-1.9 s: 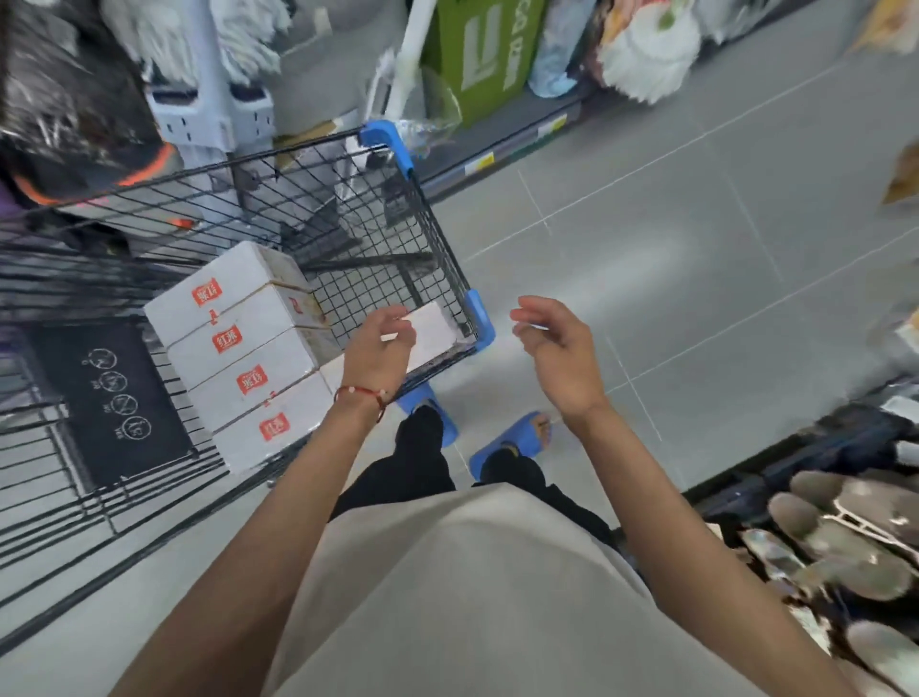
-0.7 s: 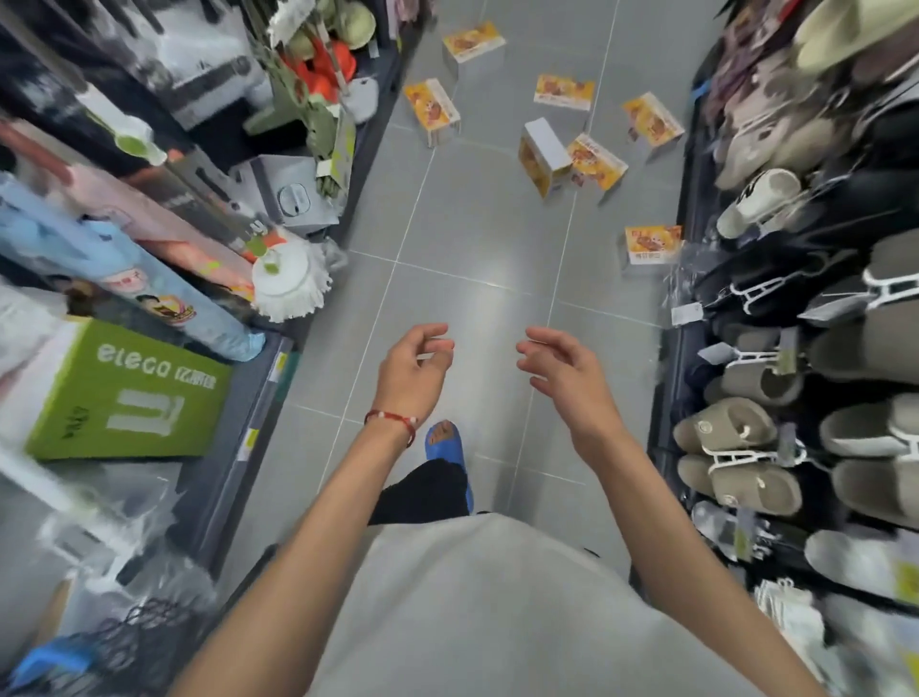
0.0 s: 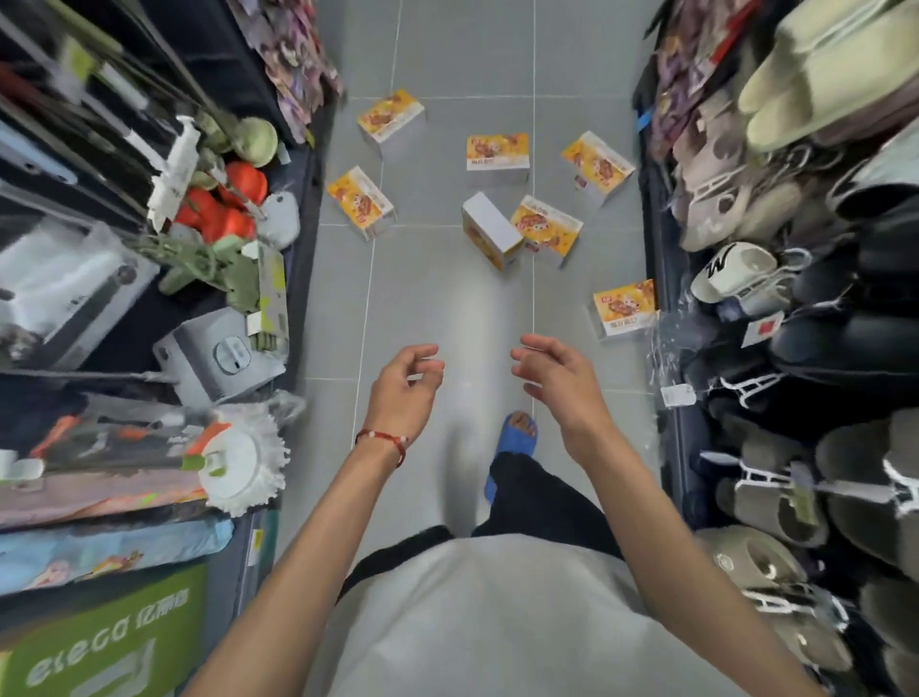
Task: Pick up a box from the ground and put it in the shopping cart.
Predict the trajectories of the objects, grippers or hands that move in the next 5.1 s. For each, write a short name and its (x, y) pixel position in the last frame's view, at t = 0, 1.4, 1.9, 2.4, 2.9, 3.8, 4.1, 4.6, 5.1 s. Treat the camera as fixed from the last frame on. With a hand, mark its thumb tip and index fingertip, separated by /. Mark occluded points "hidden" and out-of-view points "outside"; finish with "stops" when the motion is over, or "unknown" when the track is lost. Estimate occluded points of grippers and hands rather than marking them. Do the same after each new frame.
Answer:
yellow and white snack box: (491, 230) (491, 230) (491, 230) (493, 239) (482, 265) (493, 212) (496, 161) (472, 91) (469, 98)
left hand: (434, 373)/(441, 353) (510, 114)/(512, 117) (501, 155)/(497, 171) (496, 185)/(488, 192) (487, 212)/(479, 218) (480, 147)/(463, 150) (467, 101)/(459, 98) outside/(422, 11) outside/(410, 20)
right hand: (522, 363)/(517, 344) (568, 101)/(568, 96) (554, 179)/(549, 193) (529, 228)/(530, 219) (513, 234)/(508, 240) (522, 174)/(534, 184) (529, 102)/(530, 105) outside/(513, 32) outside

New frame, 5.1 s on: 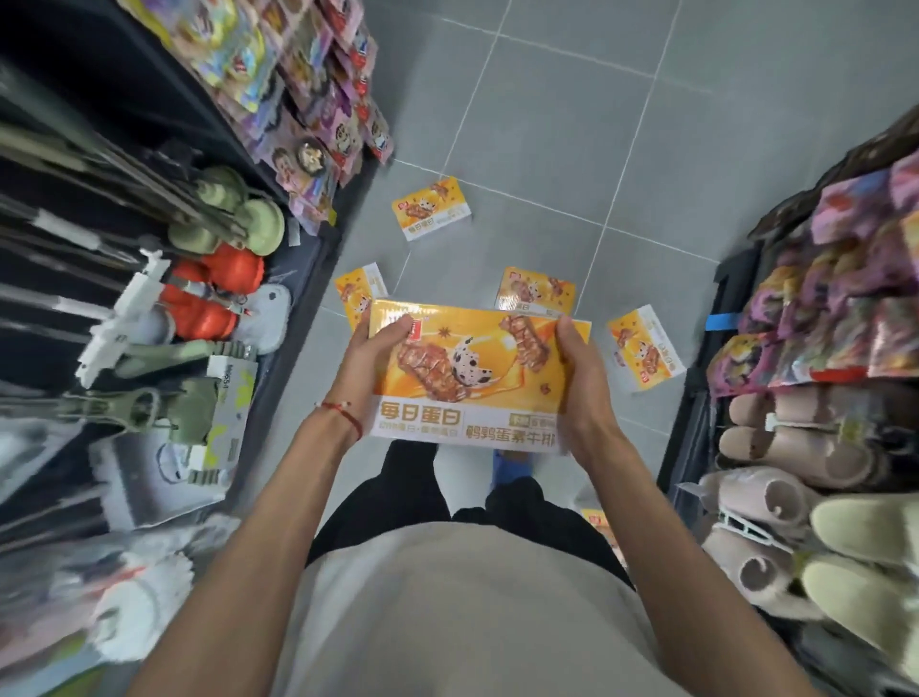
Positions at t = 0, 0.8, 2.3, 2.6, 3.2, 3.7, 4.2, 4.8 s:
yellow and white snack box: (474, 377) (353, 658) outside outside outside outside outside outside
left hand: (416, 325)/(404, 322) outside/(251, 660) outside outside outside outside outside outside
right hand: (553, 317)/(538, 329) (350, 559)/(369, 535) outside outside outside outside outside outside

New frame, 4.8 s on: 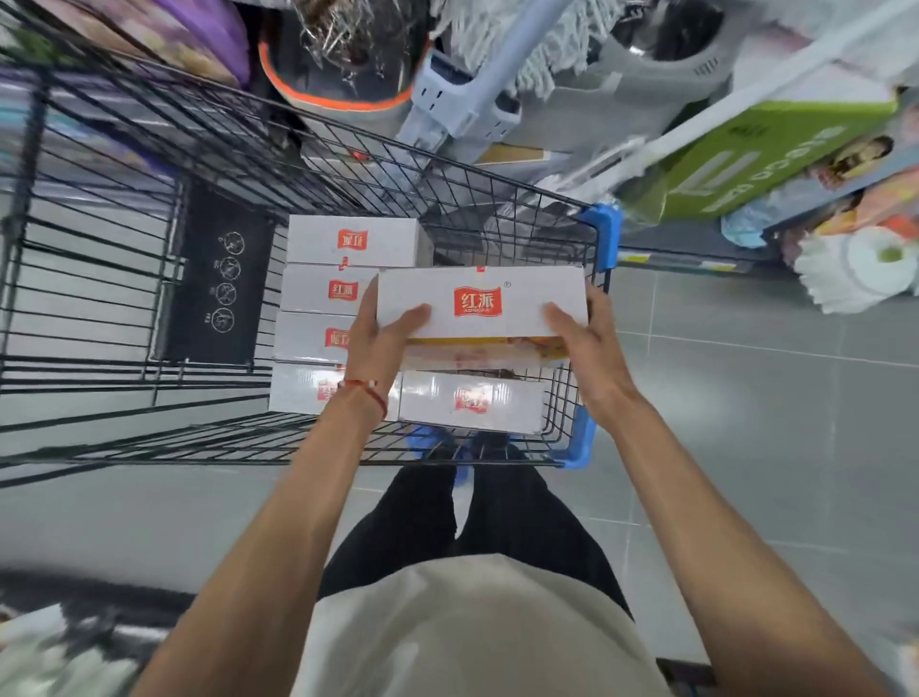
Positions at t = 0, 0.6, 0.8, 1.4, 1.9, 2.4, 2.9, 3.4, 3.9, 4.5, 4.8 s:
yellow and white snack box: (481, 313) (474, 347) (474, 352) (474, 351) (471, 347) (471, 347) (471, 347) hidden hidden hidden hidden
left hand: (428, 311)/(395, 279) (432, 350)/(406, 323) (437, 346)/(412, 327) (410, 361)/(406, 338) (430, 353)/(433, 339) (592, 409)/(608, 399) (836, 652)/(859, 650) outside outside outside outside
right hand: (547, 314)/(565, 288) (518, 362)/(553, 320) (517, 367)/(550, 324) (521, 370)/(552, 334) (534, 397)/(540, 377) (660, 493)/(668, 472) outside outside outside outside outside

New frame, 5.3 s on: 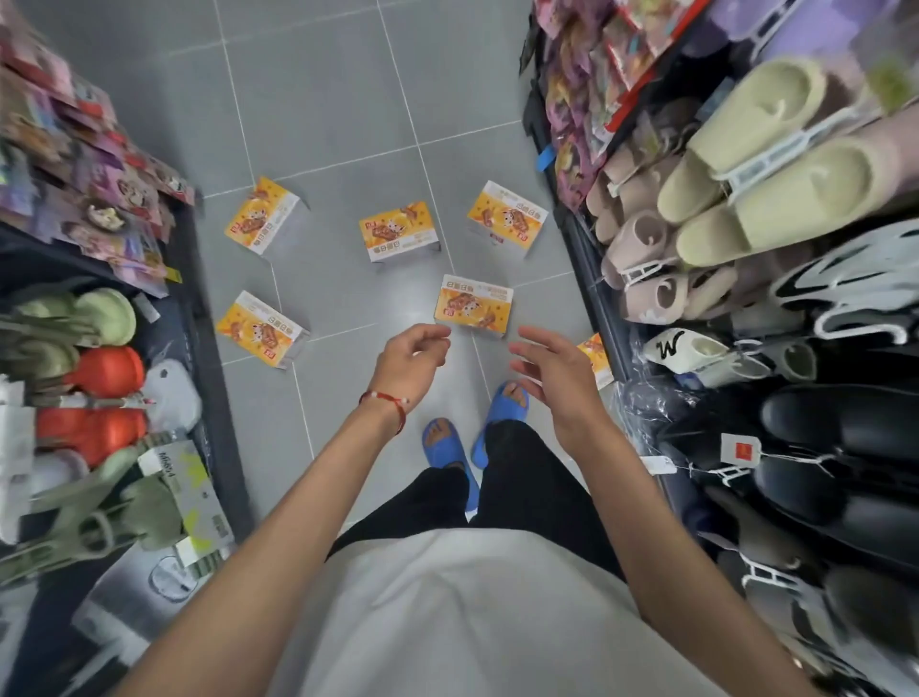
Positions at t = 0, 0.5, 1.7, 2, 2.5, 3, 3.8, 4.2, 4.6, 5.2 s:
yellow and white snack box: (474, 305) (474, 305) (474, 303) (475, 302) (473, 304) (469, 302) (422, 235) (372, 195) (334, 201) (281, 446)
left hand: (442, 342)/(451, 332) (448, 265)/(457, 263) (459, 308)/(448, 312) (451, 308)/(443, 309) (450, 288)/(437, 298) (449, 275)/(443, 284) (383, 212)/(372, 221) (324, 194)/(292, 185) (296, 210)/(242, 220) (265, 505)/(197, 568)
right hand: (521, 345)/(515, 328) (532, 261)/(529, 247) (498, 313)/(502, 321) (482, 312)/(499, 314) (492, 294)/(502, 313) (491, 286)/(505, 294) (447, 212)/(466, 203) (401, 155)/(422, 147) (354, 152)/(356, 117) (281, 402)/(218, 338)

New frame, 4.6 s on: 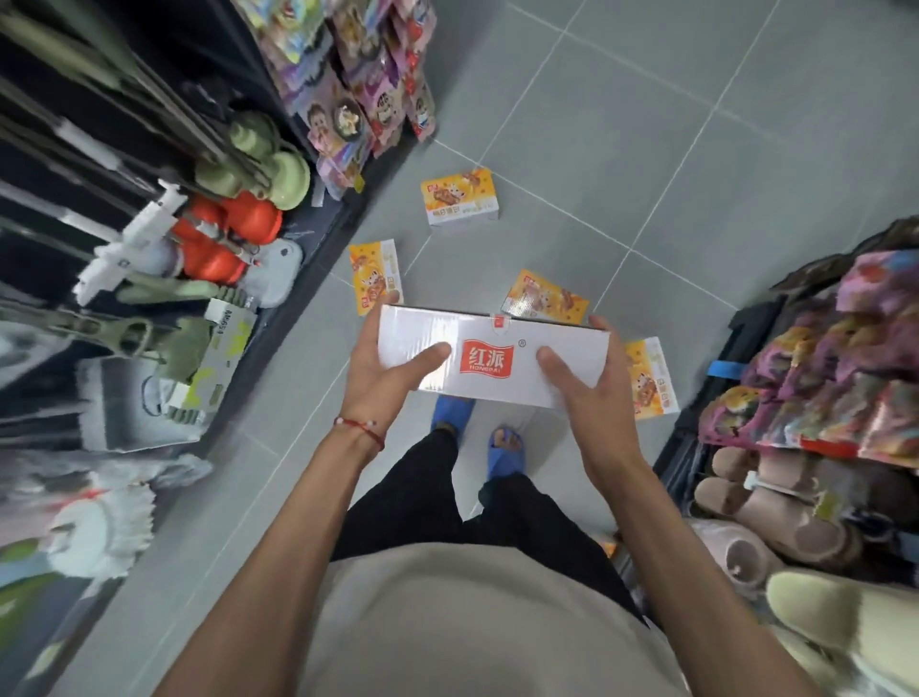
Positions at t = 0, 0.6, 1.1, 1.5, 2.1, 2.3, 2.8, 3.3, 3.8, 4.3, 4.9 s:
yellow and white snack box: (491, 356) (240, 550) outside outside outside outside outside outside outside outside outside
left hand: (451, 350)/(409, 302) (189, 589)/(105, 580) outside outside outside outside outside outside outside outside outside
right hand: (544, 349)/(577, 316) (278, 521)/(287, 421) outside outside outside outside outside outside outside outside outside

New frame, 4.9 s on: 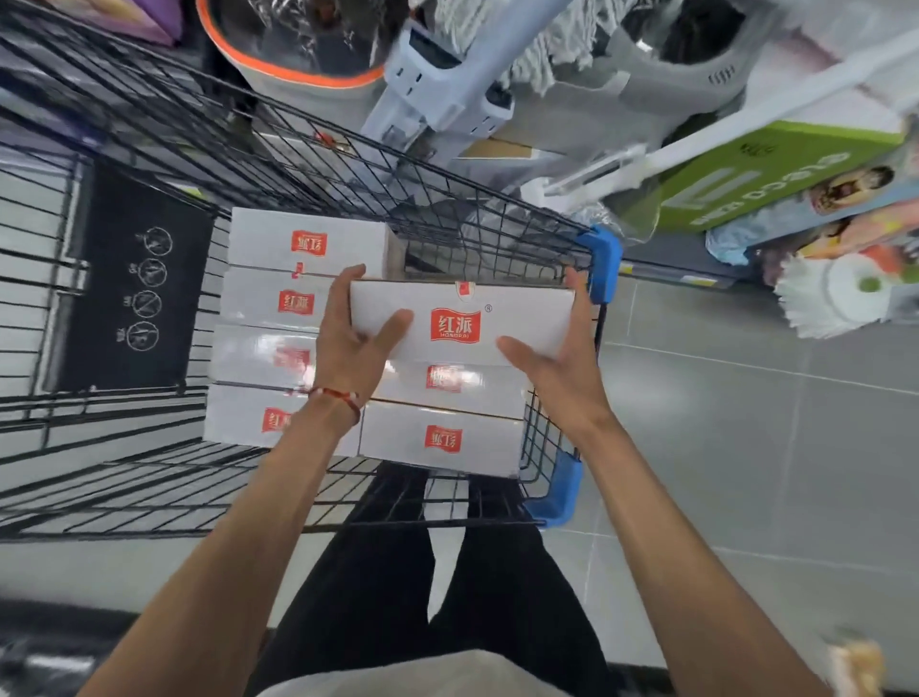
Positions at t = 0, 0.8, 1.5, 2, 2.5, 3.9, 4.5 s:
left hand: (403, 312)/(363, 272) (425, 309)/(382, 276) (418, 313)/(349, 281) (408, 379)/(394, 342) (599, 608)/(622, 583) outside outside
right hand: (499, 343)/(565, 269) (488, 329)/(537, 295) (491, 340)/(523, 317) (535, 433)/(535, 404) (687, 666)/(701, 663) outside outside

